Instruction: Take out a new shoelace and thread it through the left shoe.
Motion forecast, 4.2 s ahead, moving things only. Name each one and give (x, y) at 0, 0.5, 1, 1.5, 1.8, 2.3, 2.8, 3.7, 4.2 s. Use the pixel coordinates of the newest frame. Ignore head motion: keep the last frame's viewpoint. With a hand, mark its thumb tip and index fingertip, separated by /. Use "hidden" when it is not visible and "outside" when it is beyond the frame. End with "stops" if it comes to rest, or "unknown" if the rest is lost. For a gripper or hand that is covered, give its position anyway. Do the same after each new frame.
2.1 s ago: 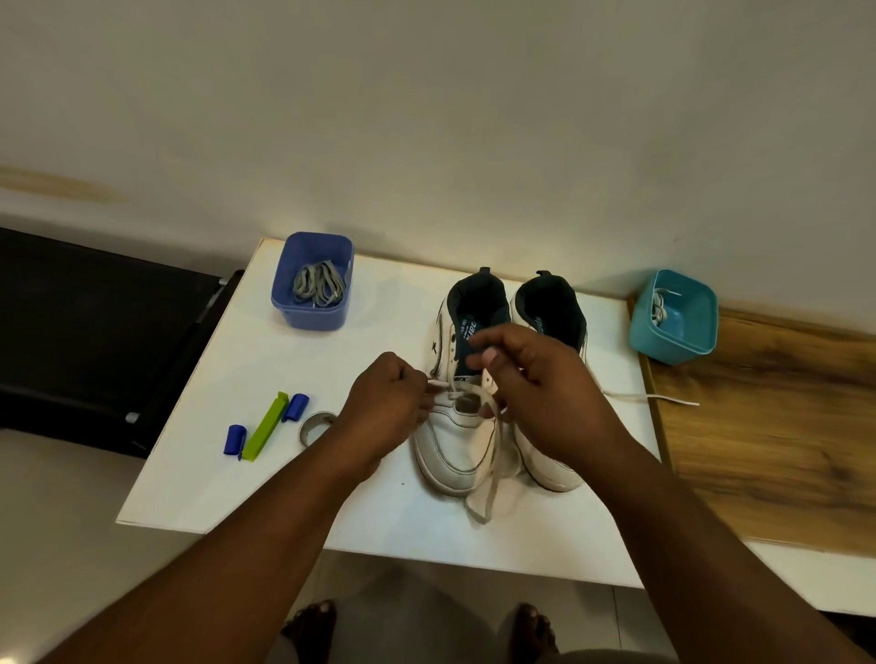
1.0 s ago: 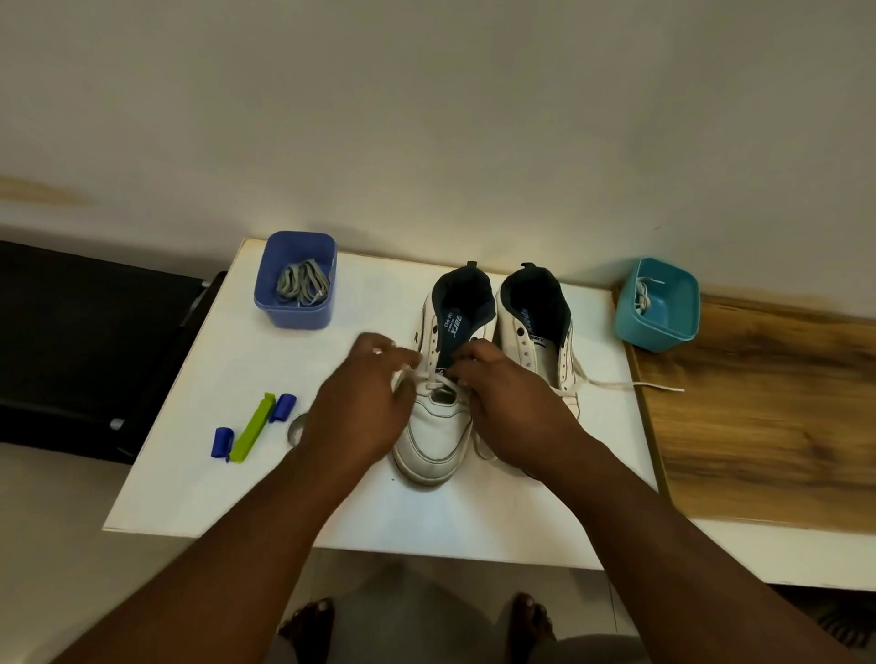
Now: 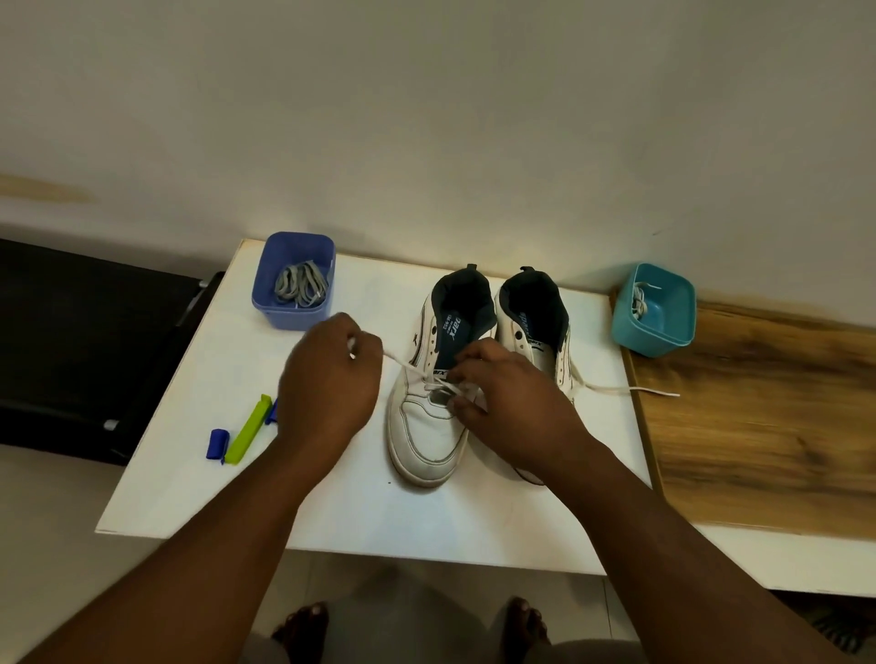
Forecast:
white shoelace: (426, 376) (442, 388) (445, 387) (450, 384) (471, 378) (507, 391) (416, 413) (446, 388) (451, 375)
left hand: (365, 338)/(363, 357) (422, 379)/(412, 375) (412, 370)/(406, 381) (406, 373)/(400, 385) (420, 356)/(421, 335) (474, 418)/(483, 438) (383, 315)/(409, 323) (502, 414)/(516, 446) (447, 369)/(421, 373)
right hand: (449, 398)/(447, 376) (478, 396)/(478, 363) (487, 392)/(482, 370) (512, 377)/(516, 385) (554, 311)/(542, 299) (618, 266)/(607, 271) (424, 437)/(416, 408) (510, 318)/(495, 326) (468, 369)/(463, 373)

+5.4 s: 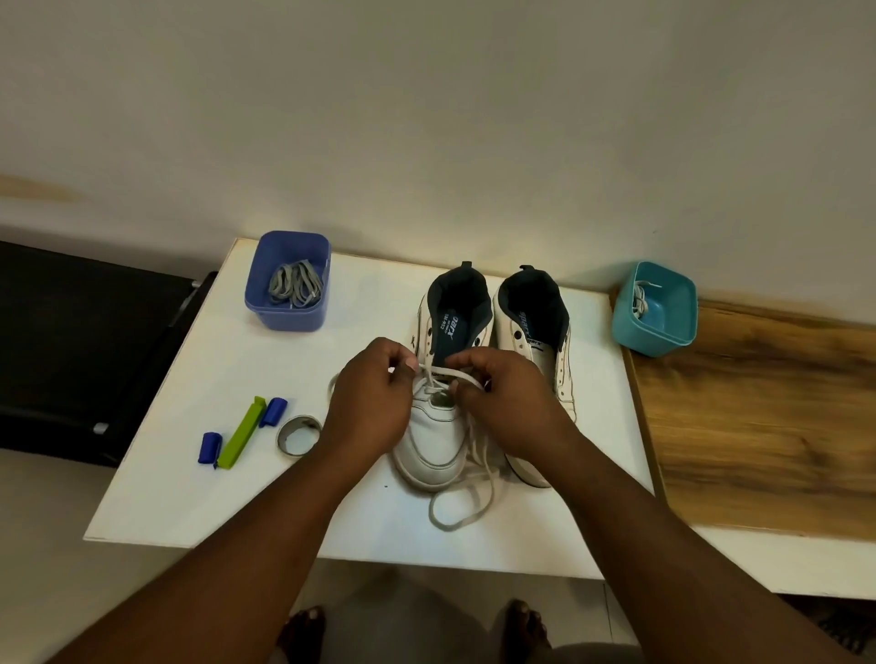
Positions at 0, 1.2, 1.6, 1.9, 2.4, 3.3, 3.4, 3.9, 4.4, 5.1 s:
white shoelace: (443, 375) (439, 383) (419, 370) (437, 385) (429, 380) (428, 381) (431, 381) (422, 383) (433, 383) (431, 388)
left hand: (407, 353)/(411, 359) (409, 347)/(407, 319) (294, 312)/(294, 312) (405, 362)/(397, 326) (377, 357)/(369, 354) (391, 364)/(362, 331) (410, 383)/(386, 359) (367, 356)/(352, 338) (424, 397)/(428, 419) (413, 418)/(400, 434)
right hand: (453, 382)/(443, 364) (421, 433)/(446, 372) (422, 435)/(448, 376) (426, 427)/(447, 377) (468, 378)/(457, 389) (455, 384)/(456, 373) (457, 387)/(454, 368) (457, 389)/(455, 366) (454, 392)/(454, 365) (447, 402)/(452, 366)

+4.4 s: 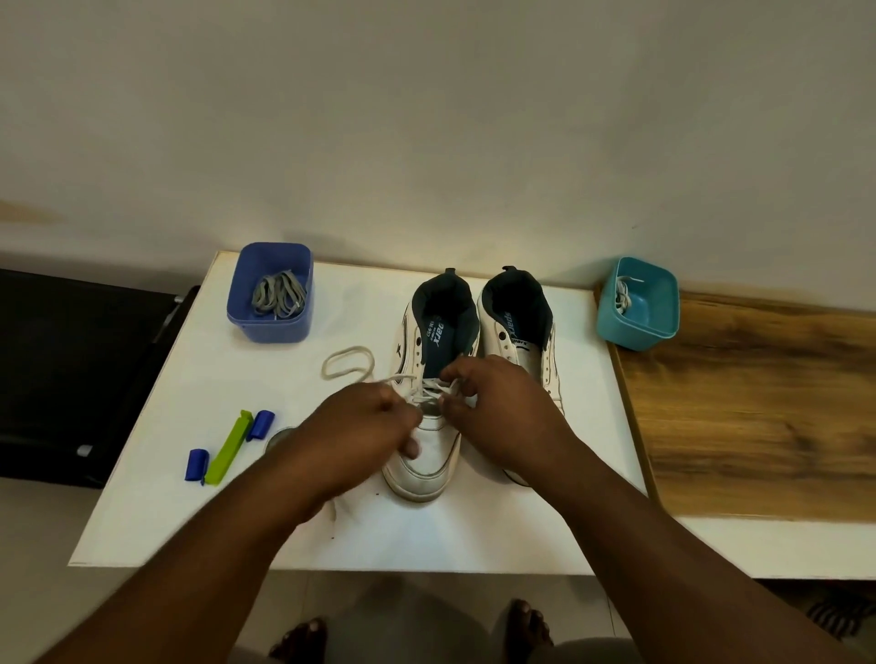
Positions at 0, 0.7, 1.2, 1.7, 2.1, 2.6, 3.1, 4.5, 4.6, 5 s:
white shoelace: (419, 387) (418, 393) (396, 368) (424, 338) (448, 398) (396, 394) (425, 402) (450, 407) (460, 387) (455, 386)
left hand: (410, 402)/(415, 424) (401, 424)/(389, 440) (348, 303)/(373, 260) (347, 336)/(349, 289) (373, 363)/(363, 349) (392, 346)/(410, 338) (404, 353)/(419, 345) (459, 383)/(446, 374) (476, 394)/(449, 372) (468, 390)/(444, 376)
right hand: (441, 395)/(440, 369) (434, 406)/(439, 370) (394, 438)/(385, 422) (508, 324)/(499, 328) (485, 333)/(459, 328) (399, 453)/(381, 460) (446, 369)/(473, 391) (479, 367)/(481, 384) (526, 342)/(522, 361) (510, 338)/(511, 316)

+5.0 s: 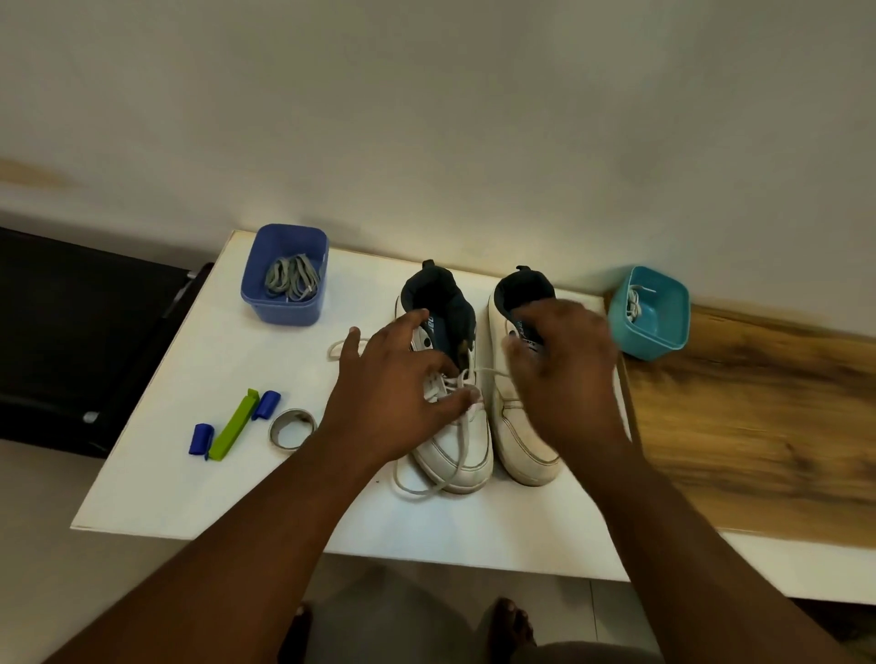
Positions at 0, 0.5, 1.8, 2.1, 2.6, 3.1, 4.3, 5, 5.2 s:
white sneaker with dark lining: (446, 383) (443, 384) (441, 385) (442, 384) (443, 384) (446, 358) (446, 358) (446, 358) (441, 386)
white shoelace: (464, 381) (473, 370) (449, 385) (449, 386) (448, 384) (422, 368) (420, 339) (442, 369) (440, 379)
left hand: (476, 385)/(452, 370) (416, 375)/(444, 372) (430, 374)/(429, 320) (432, 379)/(416, 372) (416, 377)/(412, 378) (398, 301)/(423, 268) (402, 344)/(420, 335) (437, 351)/(446, 359) (427, 349)/(432, 362)
right hand: (521, 337)/(524, 316) (590, 329)/(603, 302) (485, 369)/(469, 319) (484, 373)/(460, 352) (484, 372)/(471, 363) (409, 401)/(410, 421) (422, 416)/(397, 401) (453, 362)/(446, 364) (456, 366)/(472, 357)

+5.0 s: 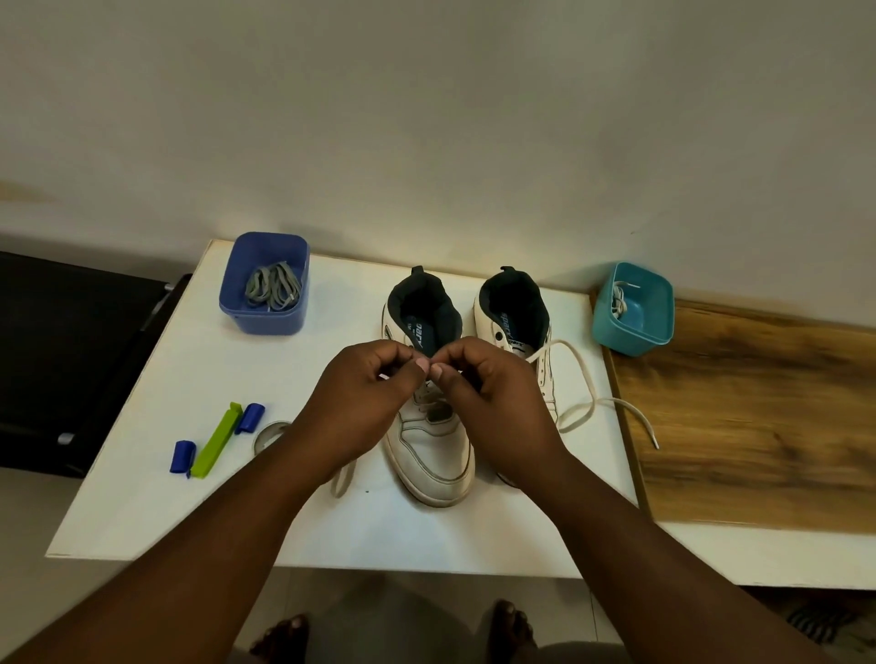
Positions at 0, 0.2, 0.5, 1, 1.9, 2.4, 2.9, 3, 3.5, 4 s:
white shoelace: (427, 375) (426, 385) (427, 386) (446, 387) (466, 367) (462, 368) (449, 375) (458, 370) (449, 375) (445, 376)
left hand: (422, 357)/(431, 365) (412, 354)/(418, 368) (417, 358)/(420, 359) (430, 366)/(433, 364) (459, 393)/(424, 357) (450, 401)/(418, 359) stops
right hand: (438, 367)/(432, 369) (442, 371)/(459, 361) (443, 376)/(463, 379) (464, 384)/(449, 384) (619, 309)/(607, 312) (550, 325)/(550, 317) (509, 342)/(507, 336) (574, 309)/(579, 307) (499, 350)/(497, 344) (495, 376)/(494, 368)

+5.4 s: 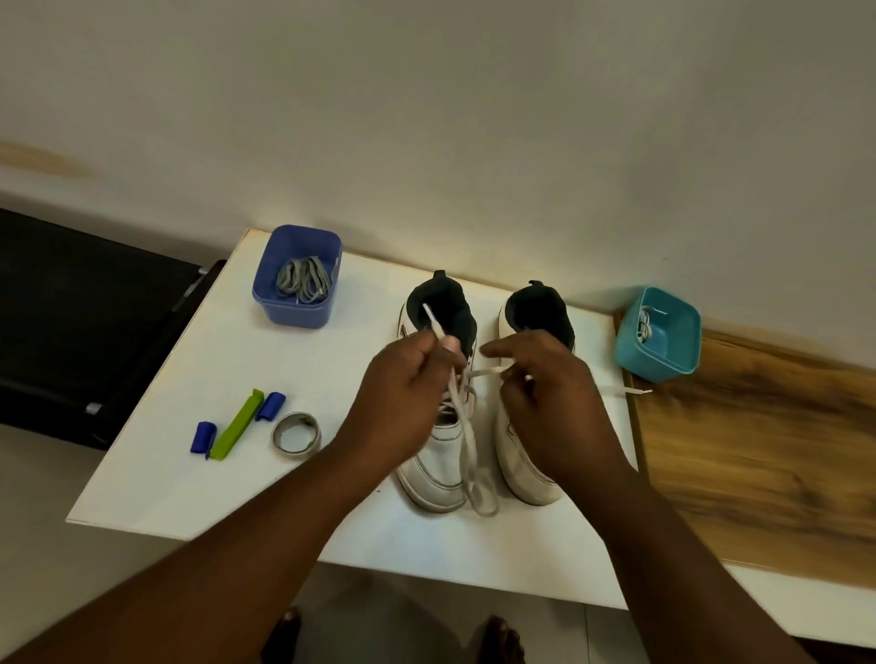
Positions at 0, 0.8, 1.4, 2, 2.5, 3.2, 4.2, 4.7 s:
white shoelace: (458, 392) (452, 397) (439, 388) (442, 393) (448, 388) stops
left hand: (452, 334)/(467, 367) (438, 346)/(410, 375) (424, 363)/(433, 377) (431, 372)/(439, 379) (403, 352)/(416, 359) (277, 282)/(283, 280) (397, 374)/(381, 346) (407, 359)/(398, 351)
right hand: (503, 374)/(480, 348) (479, 368)/(464, 350) (457, 375)/(450, 378) (456, 380)/(443, 379) (480, 385)/(457, 367) (490, 392)/(464, 369) (495, 387)/(474, 369) (496, 389)/(467, 366)

